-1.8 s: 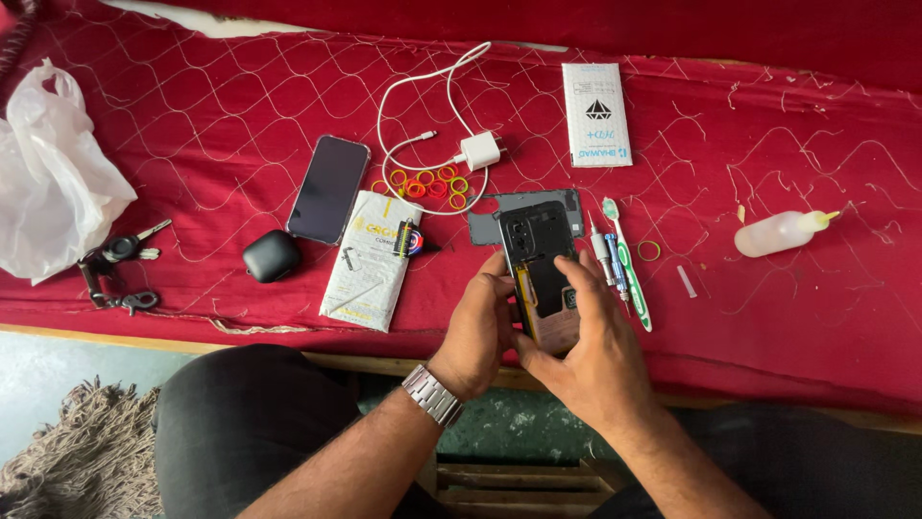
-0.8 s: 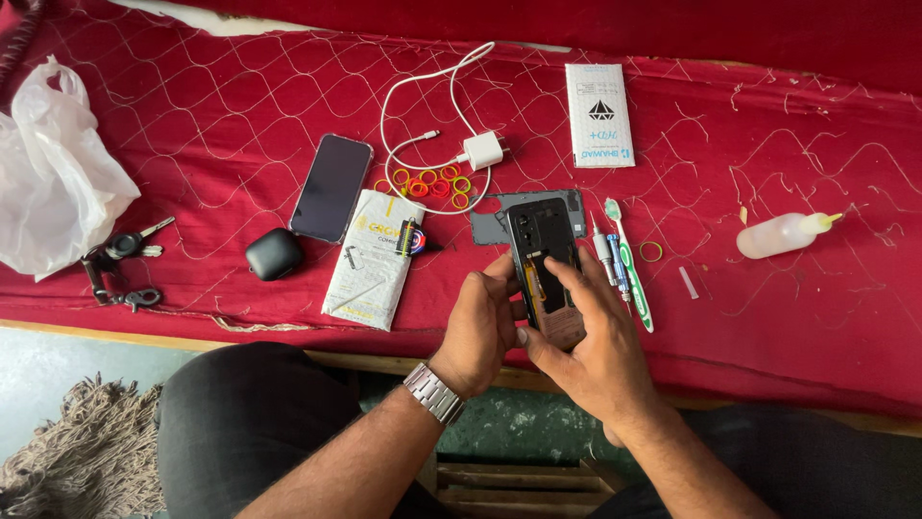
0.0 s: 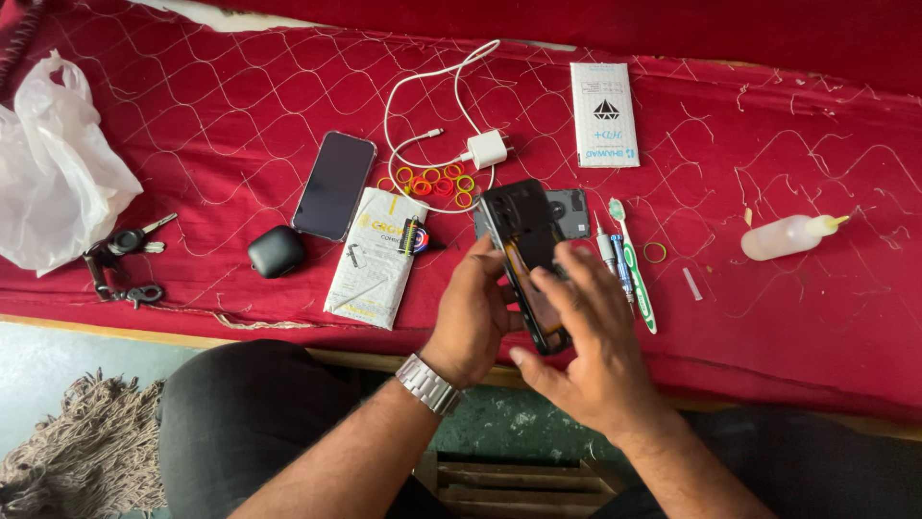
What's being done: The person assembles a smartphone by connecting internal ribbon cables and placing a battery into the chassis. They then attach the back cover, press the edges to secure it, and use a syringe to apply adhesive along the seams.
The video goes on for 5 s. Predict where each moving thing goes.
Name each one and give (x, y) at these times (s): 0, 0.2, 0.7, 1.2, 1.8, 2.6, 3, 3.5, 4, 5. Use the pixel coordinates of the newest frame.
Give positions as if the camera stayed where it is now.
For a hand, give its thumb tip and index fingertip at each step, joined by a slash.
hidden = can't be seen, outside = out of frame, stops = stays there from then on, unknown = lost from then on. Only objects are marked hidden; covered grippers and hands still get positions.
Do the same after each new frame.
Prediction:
black smartphone with exposed battery: (532, 265) (518, 255) (511, 257) (567, 250) (583, 275) (579, 287) (575, 277) (568, 277) (580, 234) (575, 272)
left hand: (494, 256)/(526, 233) (470, 243)/(510, 220) (479, 245)/(506, 227) (500, 235)/(461, 176) (520, 262)/(526, 246) (554, 304)/(559, 277) (547, 292)/(555, 269) (529, 272)/(535, 256) (486, 217)/(486, 183) (543, 273)/(544, 249)
right hand: (518, 349)/(545, 271) (517, 338)/(515, 276) (514, 340)/(513, 278) (630, 284)/(601, 243) (623, 298)/(624, 263) (600, 298)/(604, 279) (605, 293)/(619, 265) (625, 283)/(635, 253) (655, 269)/(656, 251) (591, 280)/(594, 265)

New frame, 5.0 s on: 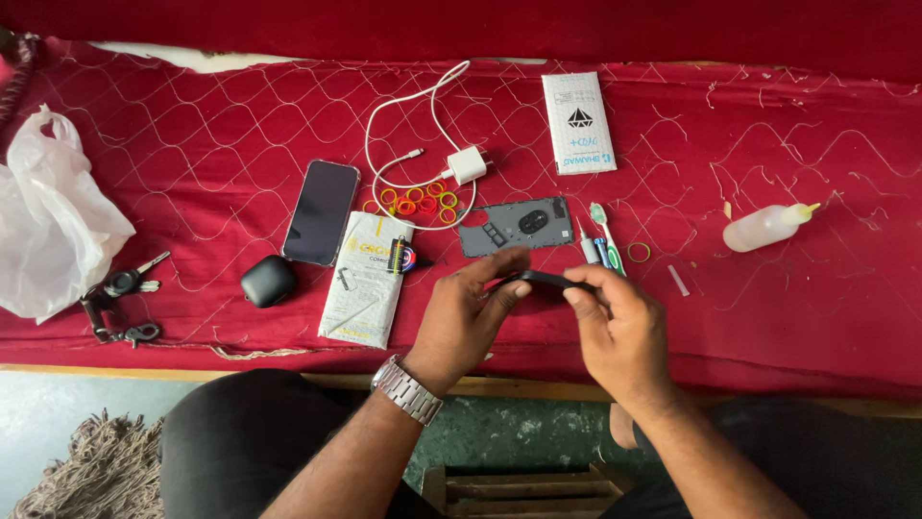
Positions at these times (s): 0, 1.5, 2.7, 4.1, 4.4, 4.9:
black smartphone with exposed battery: (553, 284) (552, 291) (538, 304) (543, 293) (576, 269) (507, 277)
left hand: (521, 287)/(522, 264) (520, 296)/(519, 280) (531, 302)/(538, 290) (535, 305)/(535, 279) (520, 278)/(484, 224) (459, 251)/(497, 244)
right hand: (570, 290)/(572, 275) (569, 302)/(575, 279) (561, 304)/(564, 287) (571, 305)/(575, 282) (619, 283)/(623, 263) (527, 345)/(532, 313)

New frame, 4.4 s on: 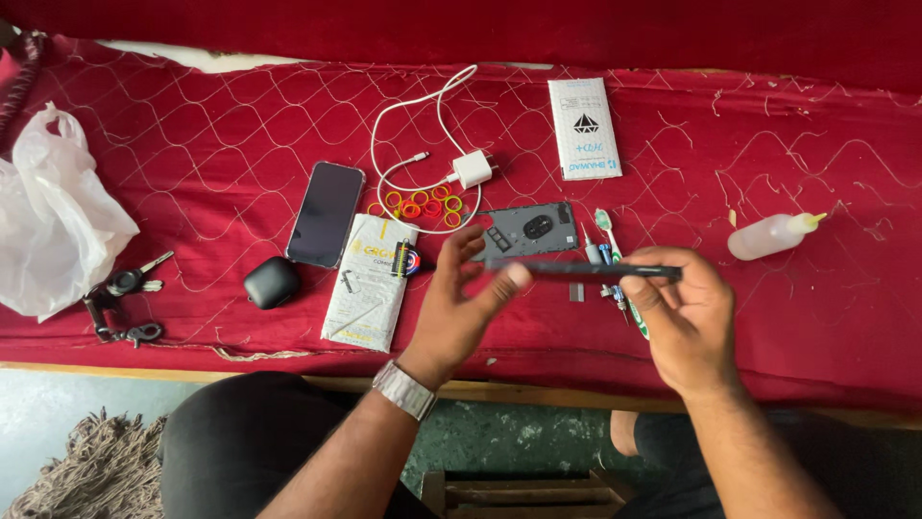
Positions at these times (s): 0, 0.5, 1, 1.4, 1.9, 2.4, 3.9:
black smartphone with exposed battery: (582, 270) (513, 277) (517, 326) (521, 349) (525, 353) (519, 353) (571, 350)
left hand: (527, 278)/(490, 223) (465, 250)/(503, 244) (495, 276)/(554, 298) (535, 308)/(557, 342) (541, 322)/(542, 357) (532, 323)/(559, 333) (545, 393)/(558, 313)
right hand: (625, 285)/(630, 264) (532, 345)/(537, 314) (548, 324)/(551, 279) (562, 331)/(588, 283) (564, 335)/(588, 306) (551, 324)/(575, 281) (609, 346)/(592, 317)

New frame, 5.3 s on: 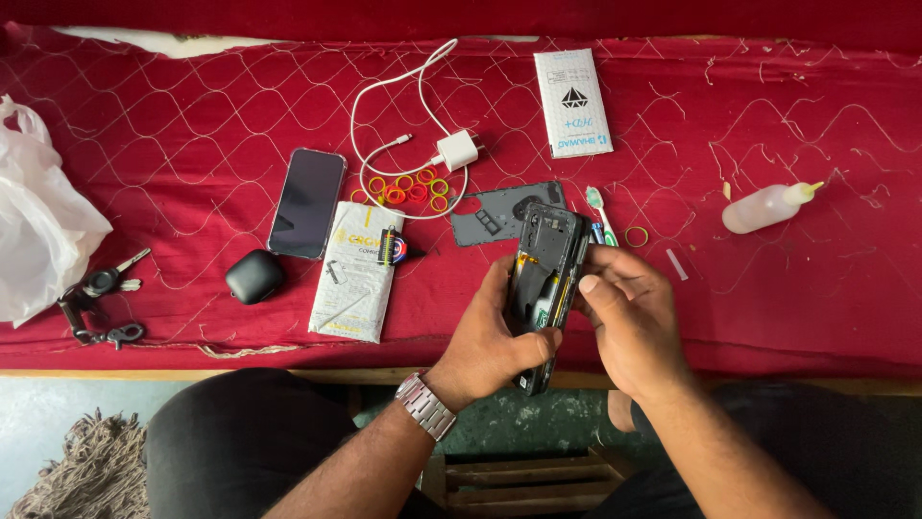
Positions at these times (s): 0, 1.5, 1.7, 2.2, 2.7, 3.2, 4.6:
black smartphone with exposed battery: (545, 293) (544, 292) (546, 291) (533, 278) (531, 277) (543, 281) (539, 280)
left hand: (557, 340)/(539, 261) (554, 340)/(531, 266) (553, 342)/(529, 267) (552, 331)/(502, 249) (553, 333)/(501, 249) (554, 338)/(499, 247) (559, 343)/(510, 251)
right hand: (588, 281)/(571, 254) (579, 282)/(571, 260) (578, 282)/(571, 257) (557, 304)/(561, 252) (566, 298)/(561, 261) (567, 301)/(572, 272) (574, 293)/(576, 273)

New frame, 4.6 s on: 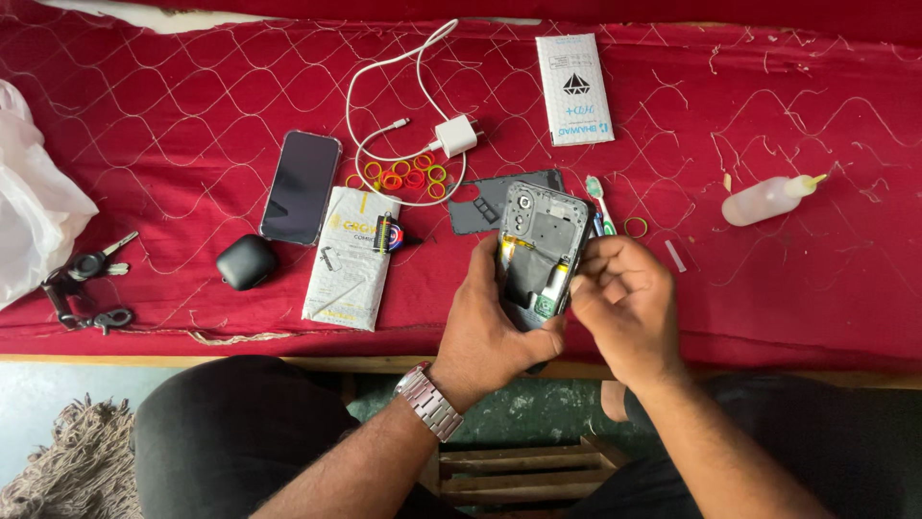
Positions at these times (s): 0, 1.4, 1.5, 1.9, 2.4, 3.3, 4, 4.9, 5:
black smartphone with exposed battery: (537, 267) (546, 270) (543, 270) (538, 269) (536, 267) (552, 269) (539, 315) (548, 282) (550, 282)
left hand: (557, 331)/(508, 237) (558, 332)/(521, 248) (556, 333)/(516, 245) (557, 326)/(510, 243) (557, 325)/(509, 243) (559, 334)/(514, 240) (529, 337)/(556, 327) (534, 286)/(538, 266) (538, 283)/(538, 269)
right hand: (573, 281)/(576, 260) (584, 270)/(586, 265) (578, 274)/(584, 270) (578, 269)/(575, 264) (579, 271)/(576, 260) (586, 271)/(588, 269) (594, 289)/(594, 222) (583, 280)/(574, 251) (578, 284)/(573, 252)

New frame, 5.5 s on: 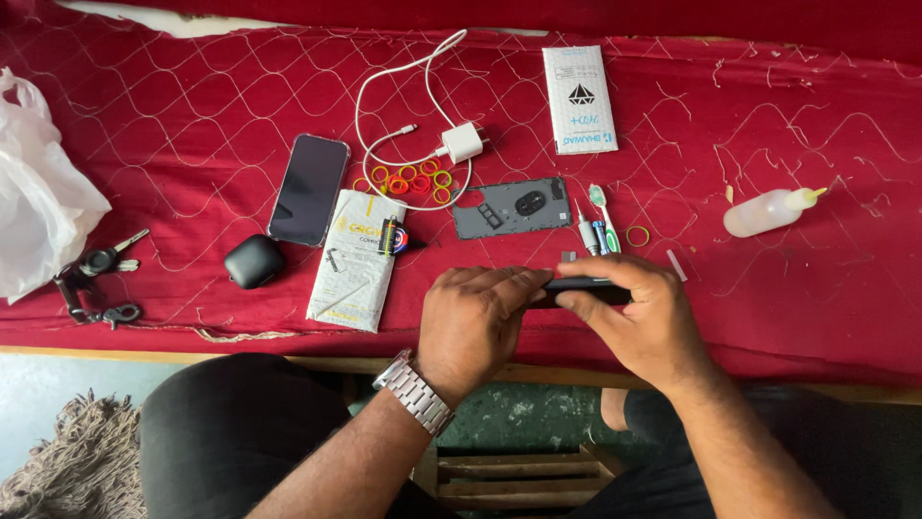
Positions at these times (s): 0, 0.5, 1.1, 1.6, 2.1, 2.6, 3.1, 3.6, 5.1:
black smartphone with exposed battery: (549, 291) (572, 266) (585, 272) (556, 289) (564, 272) (548, 260) (569, 226) (553, 276) (564, 290)
left hand: (532, 296)/(547, 277) (526, 273)/(515, 244) (530, 268)/(525, 247) (542, 294)/(542, 275) (523, 278)/(524, 259) (508, 262)/(506, 243) (494, 233)/(501, 206) (545, 293)/(543, 263) (529, 301)/(541, 286)
right hand: (567, 296)/(568, 273) (602, 276)/(607, 254) (622, 272)/(626, 251) (563, 284)/(570, 267) (595, 268)/(602, 250) (618, 254)/(620, 241) (625, 249)/(625, 219) (566, 287)/(572, 260) (606, 321)/(602, 229)

